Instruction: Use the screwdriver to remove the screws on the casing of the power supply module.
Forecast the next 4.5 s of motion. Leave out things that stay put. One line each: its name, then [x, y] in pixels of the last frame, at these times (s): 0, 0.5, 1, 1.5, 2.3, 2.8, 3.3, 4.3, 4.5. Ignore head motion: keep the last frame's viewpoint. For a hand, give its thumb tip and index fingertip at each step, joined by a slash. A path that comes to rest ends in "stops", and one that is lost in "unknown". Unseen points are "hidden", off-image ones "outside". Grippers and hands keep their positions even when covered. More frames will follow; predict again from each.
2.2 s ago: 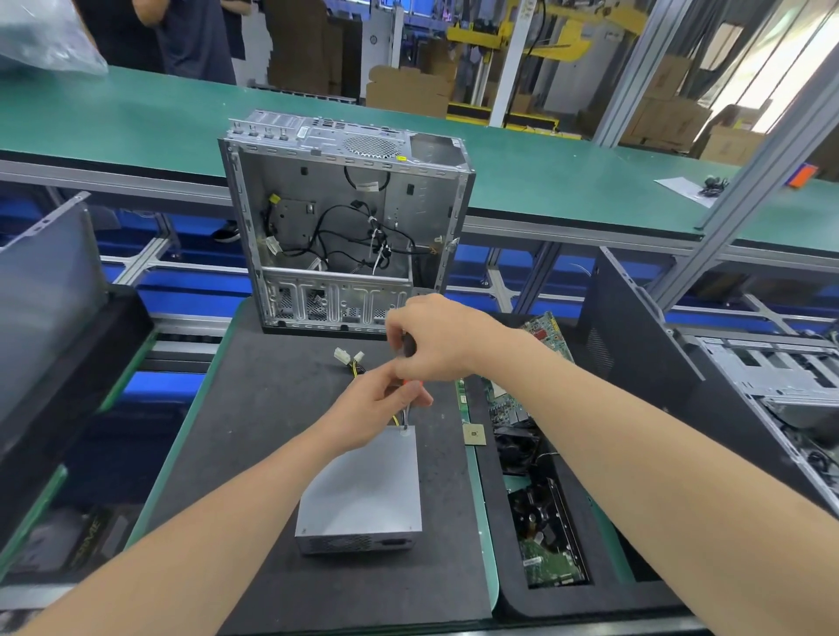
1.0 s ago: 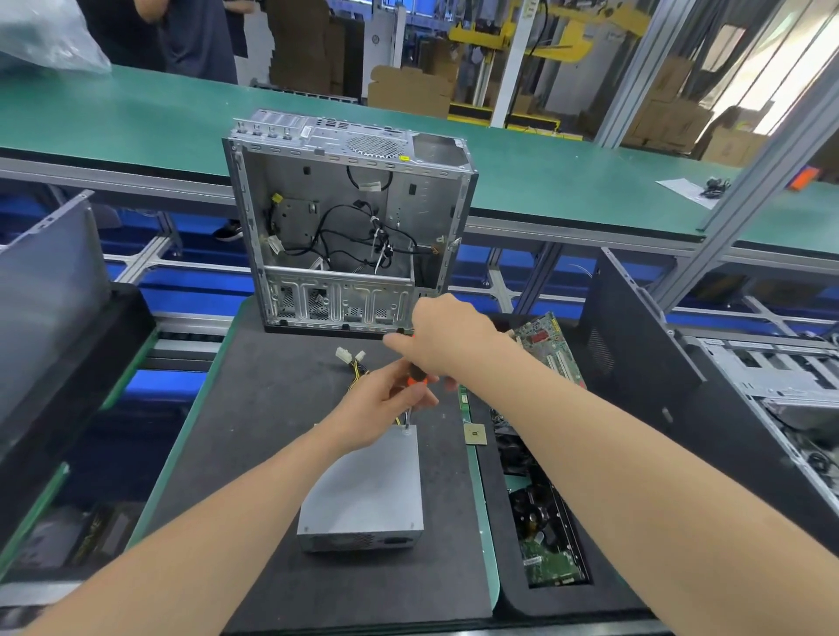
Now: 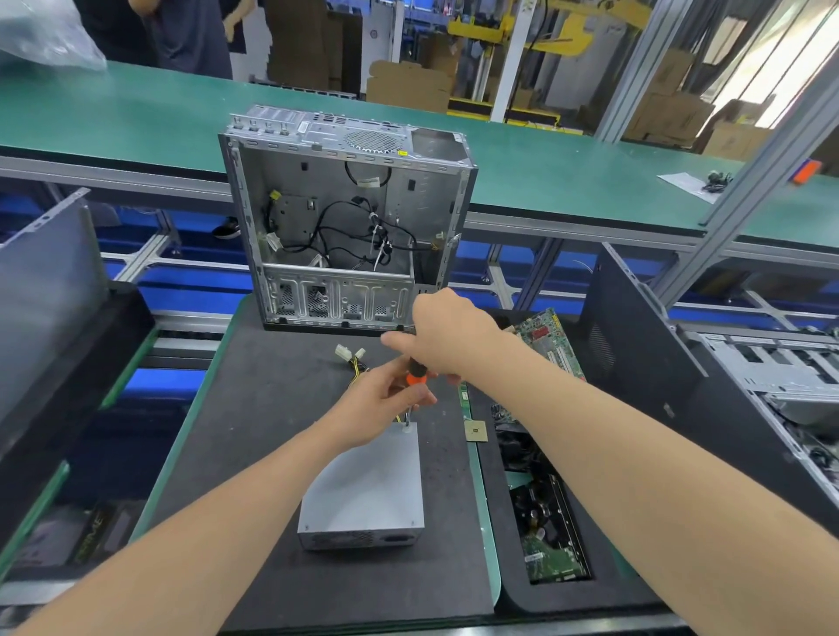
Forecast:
orange and black screwdriver: [416, 378] [419, 377] [414, 354] [353, 358] [339, 379] [336, 377] [337, 376] [315, 376] [312, 369]
left hand: [424, 385]/[434, 380] [407, 424]/[405, 424] [372, 394]/[368, 402] [290, 428]/[292, 433] [300, 420]/[310, 420] [316, 414]/[335, 414] [323, 411]/[335, 412] [329, 390]/[338, 405] [327, 381]/[340, 400]
right hand: [385, 332]/[429, 334] [424, 373]/[415, 361] [411, 355]/[416, 335] [351, 347]/[359, 335] [337, 367]/[343, 356] [332, 362]/[338, 355] [333, 359]/[339, 351] [304, 331]/[311, 326] [312, 339]/[320, 331]

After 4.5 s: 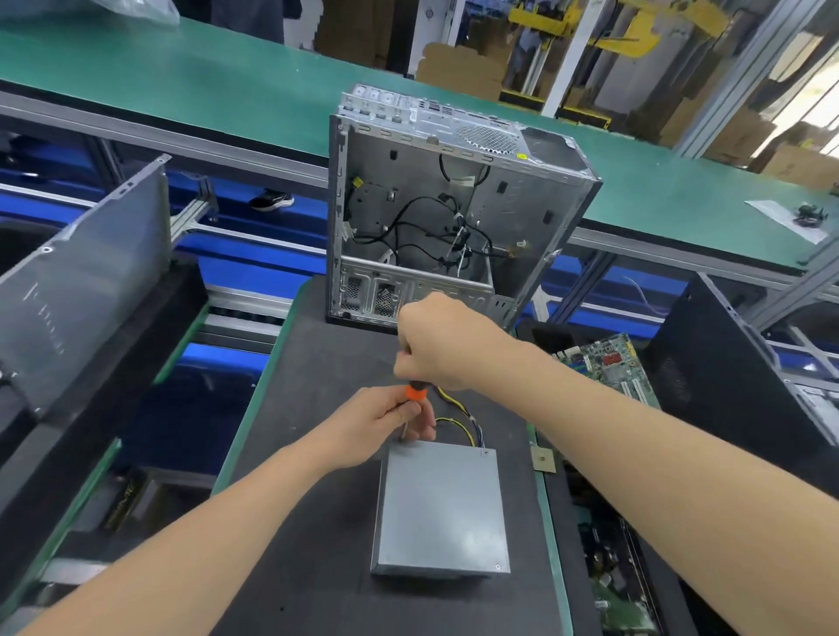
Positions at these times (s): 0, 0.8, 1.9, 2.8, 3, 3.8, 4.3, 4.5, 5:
orange and black screwdriver: [416, 391] [419, 403] [423, 398] [421, 408] [421, 405] [421, 399] [421, 396] [420, 404] [420, 407]
left hand: [417, 399]/[430, 422] [389, 425]/[413, 442] [402, 423]/[418, 442] [394, 425]/[416, 436] [401, 424]/[420, 444] [393, 426]/[422, 447] [403, 422]/[422, 430] [409, 416]/[431, 424] [410, 415]/[427, 429]
right hand: [413, 355]/[431, 351] [420, 354]/[424, 350] [422, 348]/[436, 348] [422, 351]/[432, 348] [423, 355]/[433, 356] [408, 350]/[430, 356] [411, 359]/[432, 365] [407, 362]/[434, 368] [409, 346]/[435, 347]

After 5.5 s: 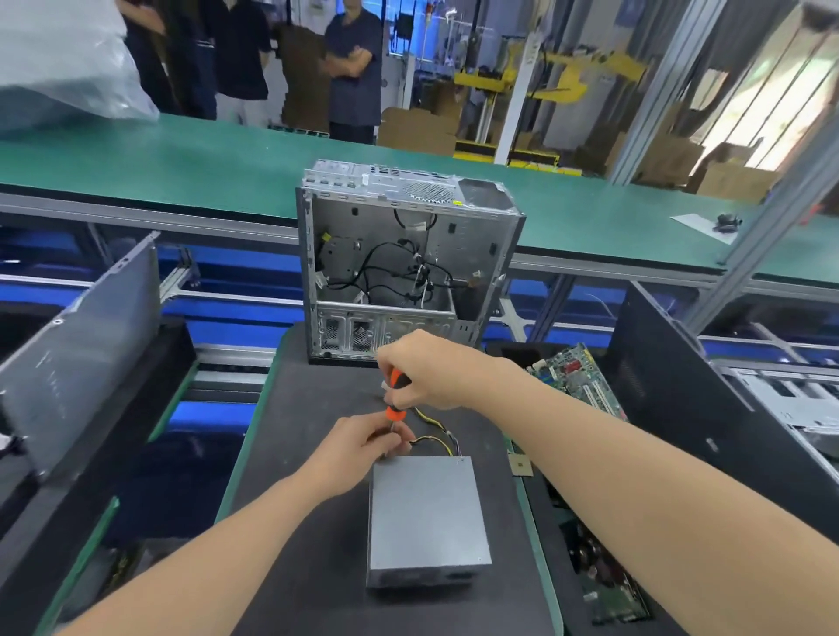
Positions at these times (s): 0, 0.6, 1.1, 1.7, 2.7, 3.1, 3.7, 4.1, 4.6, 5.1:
left hand: [389, 435]/[406, 439] [390, 436]/[403, 447] [391, 433]/[405, 438] [390, 427]/[400, 445] [385, 430]/[394, 442] [400, 415]/[408, 402] [398, 408]/[408, 407] [393, 408]/[404, 404] [396, 414]/[403, 416] [398, 412]/[407, 408]
right hand: [390, 395]/[397, 381] [361, 373]/[406, 375] [388, 398]/[391, 386] [356, 358]/[401, 360] [363, 366]/[402, 360] [383, 392]/[383, 380] [356, 356]/[405, 358] [388, 389]/[382, 384] [362, 384]/[376, 356] [380, 398]/[384, 385]

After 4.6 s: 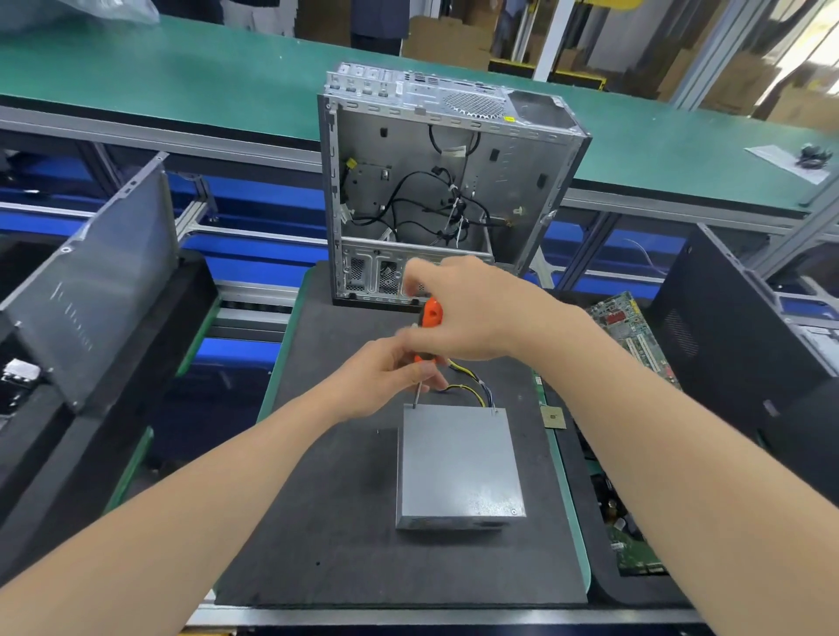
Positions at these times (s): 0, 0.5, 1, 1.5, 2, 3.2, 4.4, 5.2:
right hand: [399, 330]/[414, 299] [418, 346]/[422, 332] [395, 340]/[416, 318] [419, 344]/[421, 329] [406, 347]/[419, 325] [391, 323]/[434, 310] [398, 306]/[447, 308] [397, 328]/[424, 313]

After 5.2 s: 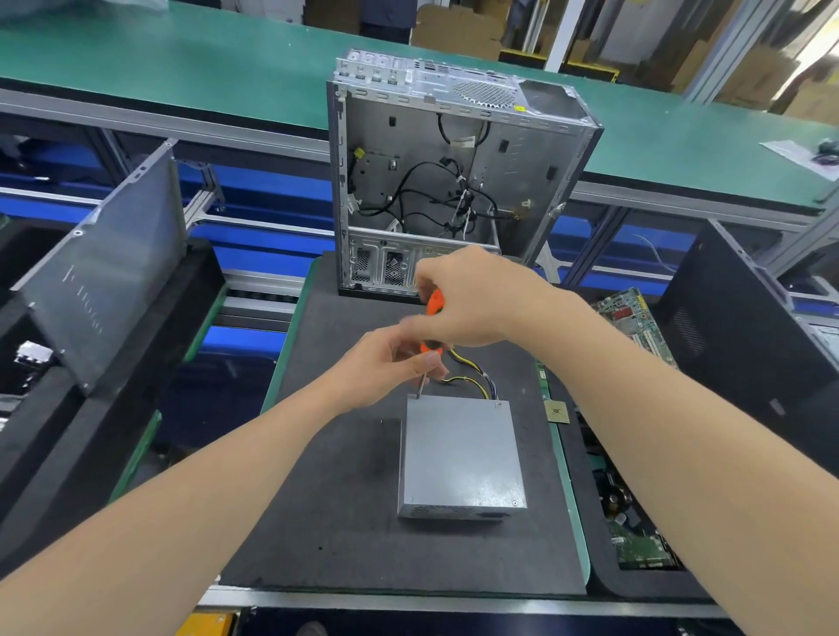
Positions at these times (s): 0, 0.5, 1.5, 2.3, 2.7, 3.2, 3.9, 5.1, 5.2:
orange and black screwdriver: [431, 346] [429, 348] [428, 350] [439, 343] [452, 340] [434, 355] [439, 353] [429, 353] [427, 350]
left hand: [442, 353]/[447, 349] [440, 351]/[448, 342] [441, 360]/[444, 348] [418, 394]/[420, 396] [418, 389]/[418, 397] [395, 387]/[413, 396] [400, 387]/[416, 397] [407, 392]/[420, 391] [419, 387]/[433, 372]
right hand: [403, 318]/[430, 303] [412, 319]/[428, 311] [404, 307]/[440, 307] [444, 338]/[434, 328] [451, 333]/[445, 324] [435, 353]/[427, 339] [437, 349]/[429, 335] [432, 346]/[423, 334] [422, 341]/[416, 332]

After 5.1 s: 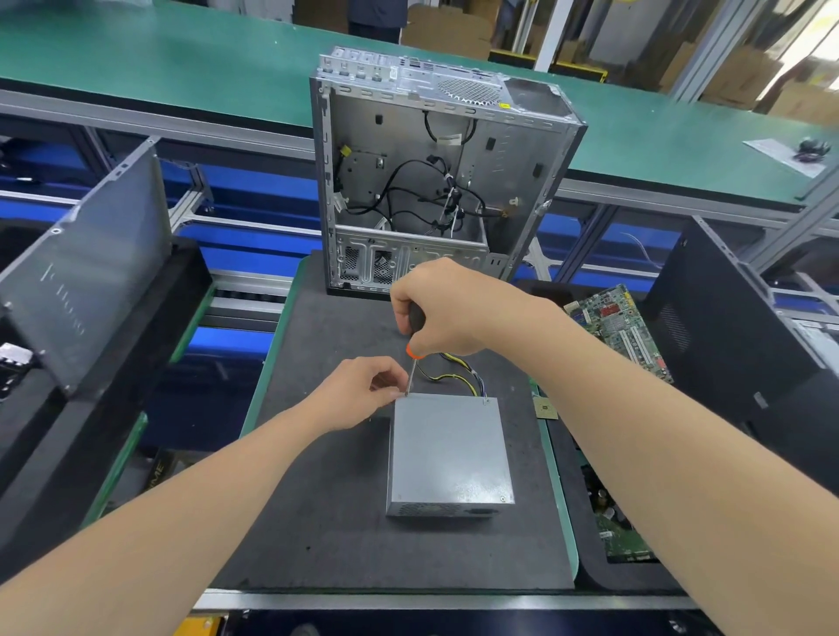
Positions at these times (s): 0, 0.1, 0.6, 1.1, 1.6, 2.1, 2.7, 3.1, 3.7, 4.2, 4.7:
orange and black screwdriver: [414, 350] [412, 347] [416, 346] [413, 342] [413, 345] [414, 344] [414, 345] [423, 328] [427, 346] [440, 383] [426, 443]
small silver screw: hidden hidden [407, 394] [406, 395] [405, 395] [405, 394] [406, 394] [405, 373] [367, 422] hidden hidden
left hand: [395, 390]/[407, 389] [406, 385]/[420, 369] [413, 374]/[427, 374] [425, 357]/[426, 359] [430, 362]/[435, 345] [426, 352]/[428, 352] [407, 395]/[407, 392] [402, 374]/[397, 379] [360, 426]/[364, 421] [369, 417]/[385, 413] [390, 475]/[402, 475]
right hand: [417, 343]/[408, 331] [407, 338]/[401, 329] [393, 305]/[431, 296] [429, 327]/[406, 337] [392, 315]/[415, 306] [369, 310]/[416, 297] [424, 335]/[412, 336] [424, 323]/[424, 316] [426, 341]/[426, 326] [427, 354]/[438, 348] [408, 412]/[421, 404]

